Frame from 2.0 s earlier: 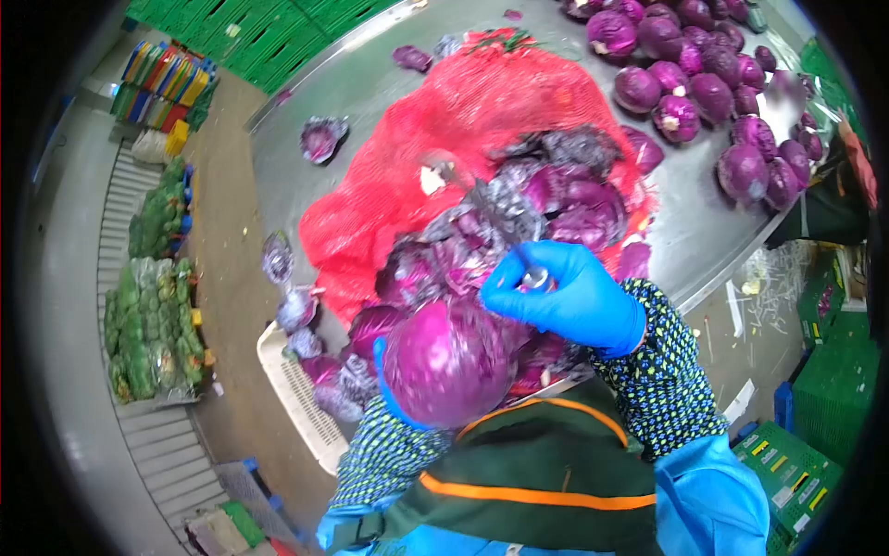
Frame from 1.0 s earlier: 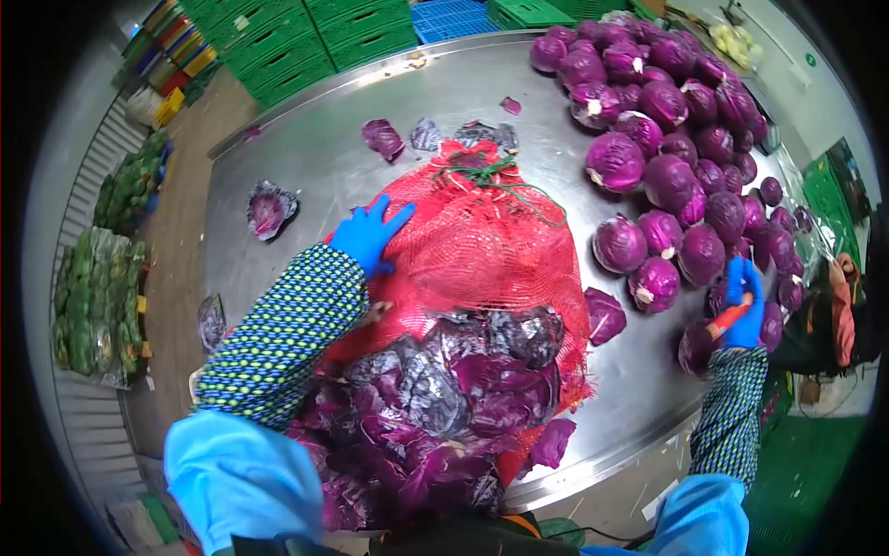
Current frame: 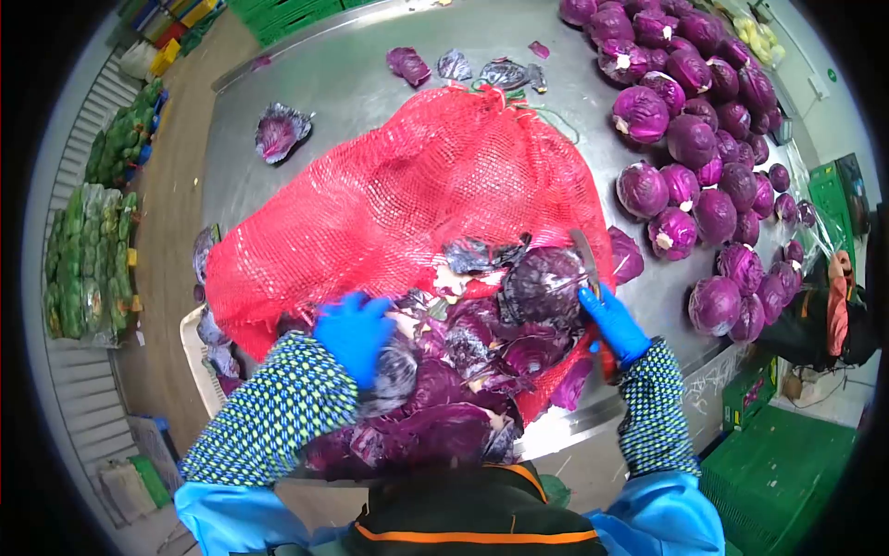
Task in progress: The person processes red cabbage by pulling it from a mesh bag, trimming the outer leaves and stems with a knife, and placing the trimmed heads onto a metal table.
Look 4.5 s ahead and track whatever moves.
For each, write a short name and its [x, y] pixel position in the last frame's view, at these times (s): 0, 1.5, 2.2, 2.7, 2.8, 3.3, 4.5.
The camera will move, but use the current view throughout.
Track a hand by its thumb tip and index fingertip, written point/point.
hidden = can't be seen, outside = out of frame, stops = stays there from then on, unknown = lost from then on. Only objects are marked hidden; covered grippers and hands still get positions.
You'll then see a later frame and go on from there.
red-handled knife: [592, 285] [354, 416] [406, 380] [426, 433] [471, 415] [433, 407] [457, 386]
red cabbage head: [382, 373] [347, 397] [339, 390] [404, 433] [409, 434] [366, 397] [387, 443]
left hand: [402, 369]/[408, 322] [362, 431]/[305, 382] [337, 436]/[308, 366] [412, 469]/[373, 418] [415, 465]/[373, 416] [357, 431]/[328, 390] [388, 481]/[346, 430]
right hand: [583, 292]/[580, 279] [378, 440]/[379, 419] [406, 404]/[415, 392] [433, 466]/[445, 435] [460, 443]/[471, 418] [420, 427]/[438, 388] [436, 384]/[440, 371]

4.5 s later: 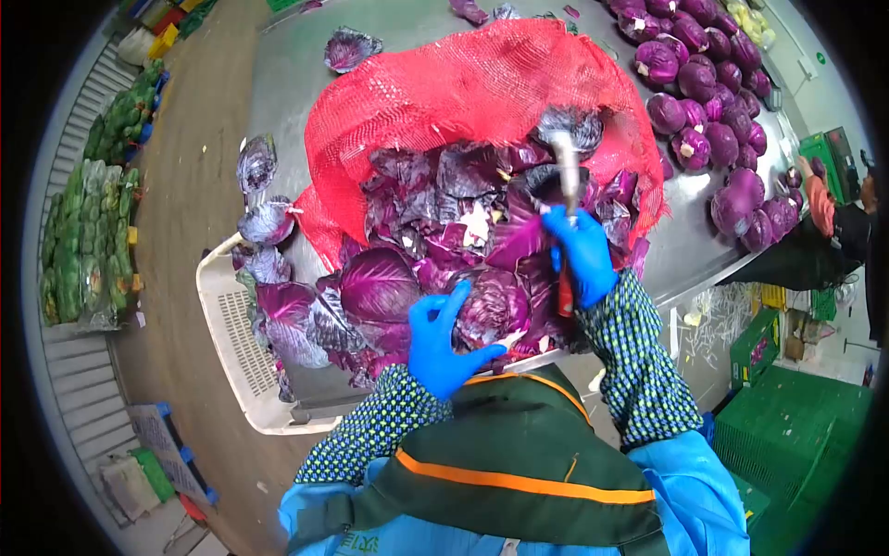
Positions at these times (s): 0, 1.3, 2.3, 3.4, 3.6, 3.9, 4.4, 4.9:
red-handled knife: [568, 222] [536, 279] [519, 295] [562, 290] [571, 297] [559, 302] [556, 268] [551, 282]
red cabbage head: [490, 309] [497, 310] [496, 301] [503, 294] [521, 306] [502, 324] [517, 328] [497, 303]
left hand: [497, 350]/[457, 282] [462, 327]/[458, 298] [510, 334]/[471, 263] [498, 345]/[479, 251] [492, 329]/[496, 275] [487, 294]/[476, 257] [404, 230]/[407, 233] [494, 355]/[503, 278]
right hand: [552, 218]/[548, 215] [524, 317]/[521, 285] [536, 340]/[535, 303] [552, 301]/[535, 267] [560, 311]/[541, 275] [557, 316]/[523, 301] [570, 308]/[526, 301] [534, 303]/[525, 260]

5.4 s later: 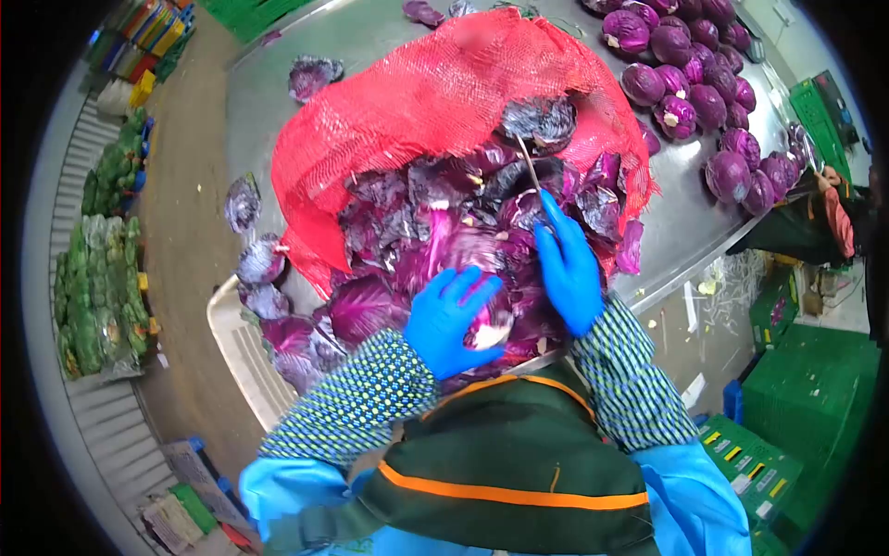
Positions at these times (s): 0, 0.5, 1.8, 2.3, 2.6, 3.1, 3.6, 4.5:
red-handled knife: [536, 188] [496, 307] [519, 342] [540, 236] [544, 258] [684, 228] [605, 217] [606, 199]
red cabbage head: [476, 311] [481, 330] [451, 337] [384, 346] [447, 272] [643, 190] [557, 218] [548, 258]
left hand: [495, 348]/[491, 278] [493, 357]/[478, 281] [465, 341]/[410, 305] [414, 407]/[331, 313] [407, 265]/[466, 245] [627, 251]/[607, 126] [580, 259]/[532, 182] [544, 296]/[527, 227]
right hand: [532, 247]/[543, 206] [517, 349]/[507, 319] [499, 343]/[495, 322] [499, 292]/[490, 221] [521, 266]/[497, 247] [694, 192]/[655, 182] [625, 257]/[622, 221] [610, 225]/[608, 205]

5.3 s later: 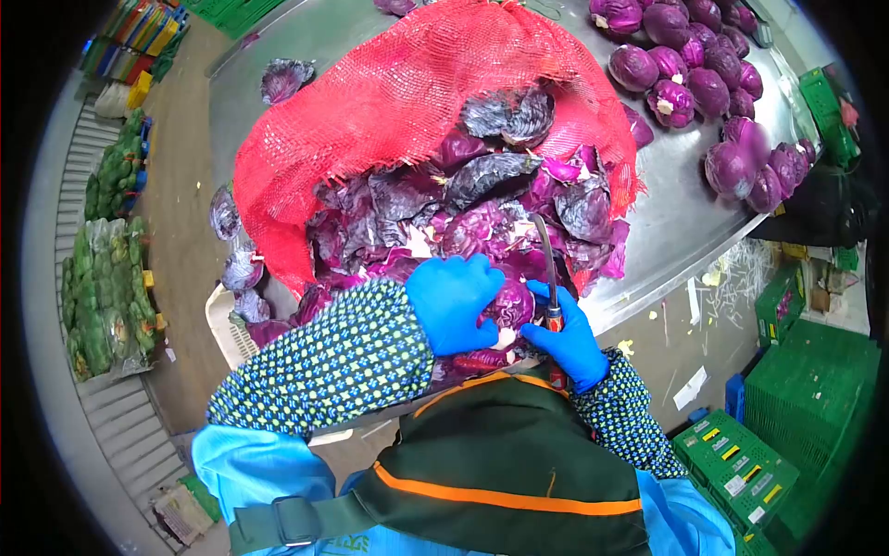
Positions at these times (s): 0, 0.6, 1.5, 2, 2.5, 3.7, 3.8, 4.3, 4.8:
red-handled knife: [553, 295] [532, 291] [654, 240] [663, 210] [760, 174] [488, 133] [470, 141] [518, 200] [564, 269]
red mesh bag: [410, 100] [410, 100] [410, 100] [410, 100] [450, 80] [402, 95] [394, 99] [408, 97] [408, 97]
red cabbage head: [497, 306] [456, 323] [517, 191] [548, 175] [758, 130] hidden hidden hidden hidden
red cabbage head: hidden hidden hidden hidden hidden [451, 143] [429, 153] [446, 238] [454, 276]
left hand: [489, 325]/[490, 285] [474, 343]/[413, 286] [467, 161]/[492, 153] [521, 146]/[534, 143] [362, 108]/[351, 101] [436, 146]/[405, 110] [431, 175]/[400, 130] [450, 287]/[399, 220] [473, 320]/[452, 248]
right hand: [523, 332]/[529, 286] [513, 301]/[509, 264] [622, 253]/[620, 231] [655, 180]/[649, 173] [781, 149]/[766, 132] [461, 109]/[465, 112] [449, 107]/[454, 120] [499, 234]/[508, 207] [547, 283]/[560, 248]

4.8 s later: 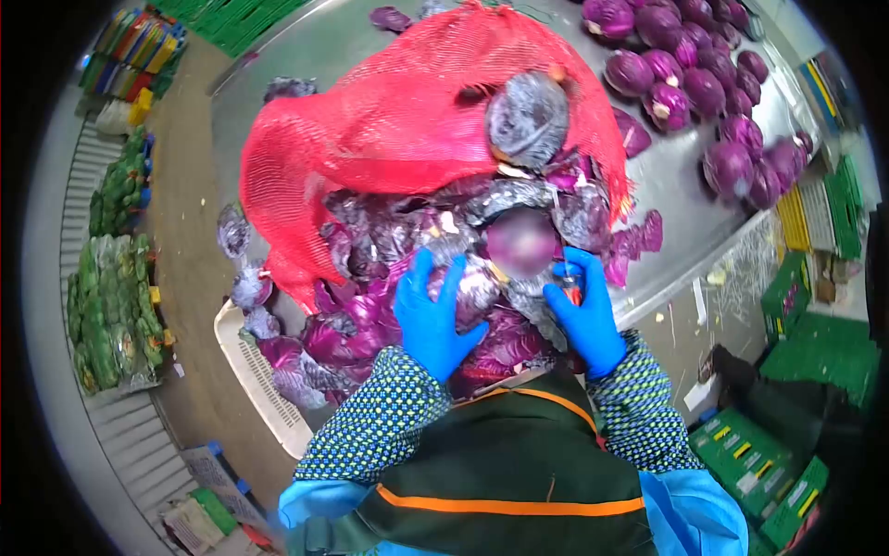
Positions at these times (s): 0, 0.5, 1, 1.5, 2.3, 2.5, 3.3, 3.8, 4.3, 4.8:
red-handled knife: [567, 278] [505, 280] [523, 251] [456, 307] [461, 292] [463, 287] [475, 311] [472, 309] hidden hidden
red cabbage head: [460, 289] [464, 281] [426, 289] [433, 329] [440, 352] [414, 316] [423, 335] hidden hidden hidden
left hand: [481, 331]/[457, 262] [484, 305]/[434, 243] [436, 312]/[403, 242] [462, 353]/[399, 297] [420, 338]/[416, 316] [388, 298]/[382, 267] [391, 270]/[394, 274] [410, 300]/[411, 282] unknown
right hand: [551, 292]/[562, 258] [504, 303]/[515, 294] [530, 272]/[535, 265] [473, 339]/[464, 301] [454, 339]/[462, 299] [439, 355]/[465, 294] [452, 367]/[477, 308] [451, 367]/[474, 315] unknown

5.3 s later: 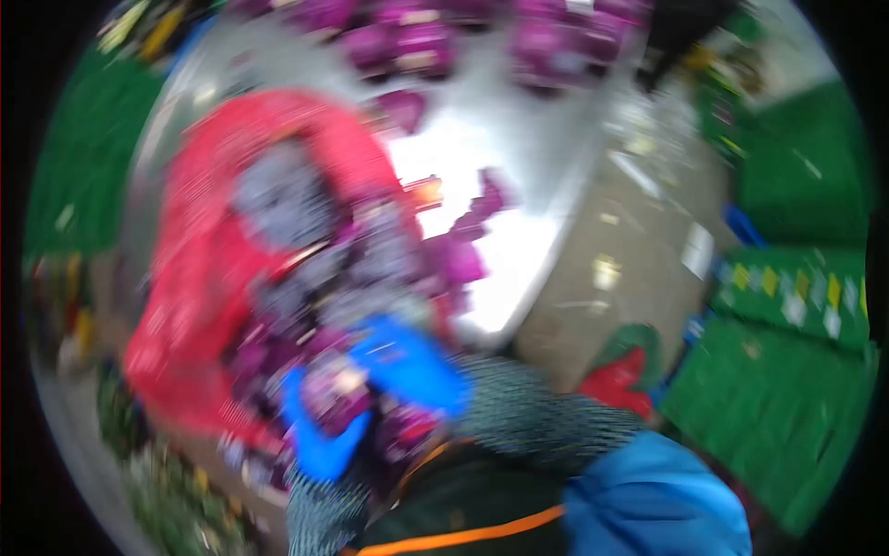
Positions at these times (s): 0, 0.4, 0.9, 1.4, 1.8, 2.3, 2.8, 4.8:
red-handled knife: hidden [311, 402] [317, 358] [344, 391] [335, 383] [319, 401] [274, 430] [276, 312]
red cabbage head: [333, 393] [330, 426] [325, 437] [325, 422] [328, 414] [276, 472] [282, 467] [339, 455]
left hand: [366, 415]/[300, 374] [360, 452]/[295, 410] [358, 467]/[292, 427] [356, 434]/[291, 408] [354, 422]/[294, 397] [328, 499]/[251, 471] [327, 480]/[254, 471] [373, 468]/[318, 439]
right hand: [360, 369]/[354, 336] [356, 428]/[329, 401] [320, 383]/[320, 360] [372, 425]/[353, 392] [367, 404]/[339, 380] [304, 418]/[311, 393] [305, 465]/[294, 433] [291, 327]/[264, 291]

